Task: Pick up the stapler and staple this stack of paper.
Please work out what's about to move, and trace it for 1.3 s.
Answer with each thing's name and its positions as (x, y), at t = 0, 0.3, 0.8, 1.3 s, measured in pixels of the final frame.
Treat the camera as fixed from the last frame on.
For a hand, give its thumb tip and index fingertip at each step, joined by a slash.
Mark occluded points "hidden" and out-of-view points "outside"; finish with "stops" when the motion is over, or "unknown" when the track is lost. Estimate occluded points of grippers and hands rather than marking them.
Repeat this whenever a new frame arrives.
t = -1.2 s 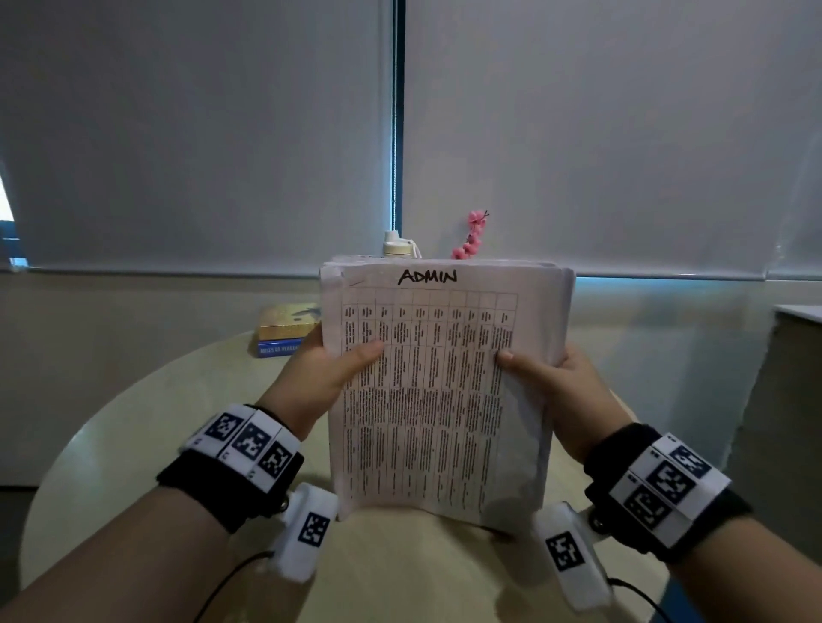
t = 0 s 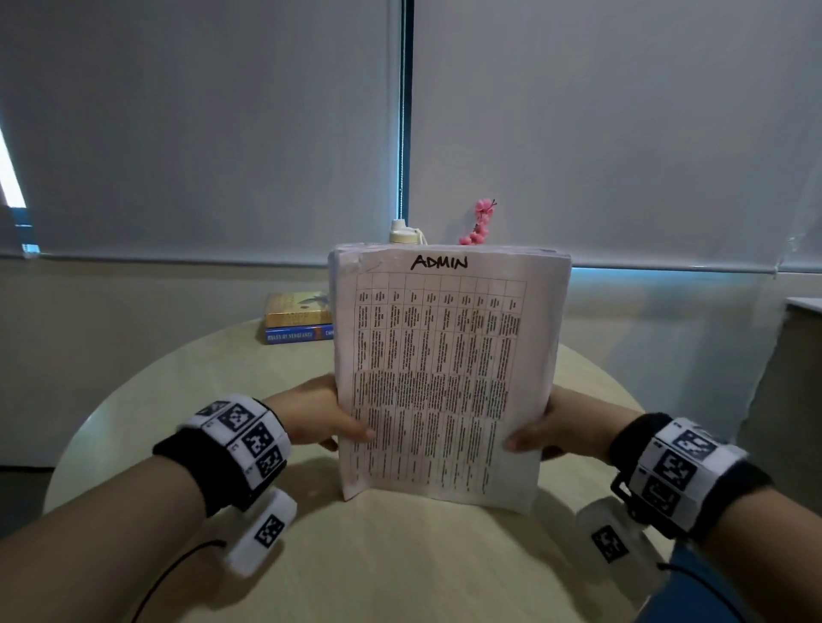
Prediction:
stack of printed paper marked ADMIN: (446, 375) (434, 370) (414, 442) (392, 403)
left hand: (373, 434)/(384, 409) (371, 429)/(372, 420) (347, 471)/(346, 457) (331, 424)/(324, 405)
right hand: (506, 450)/(489, 418) (506, 433)/(502, 426) (501, 478)/(499, 472) (479, 444)/(471, 430)

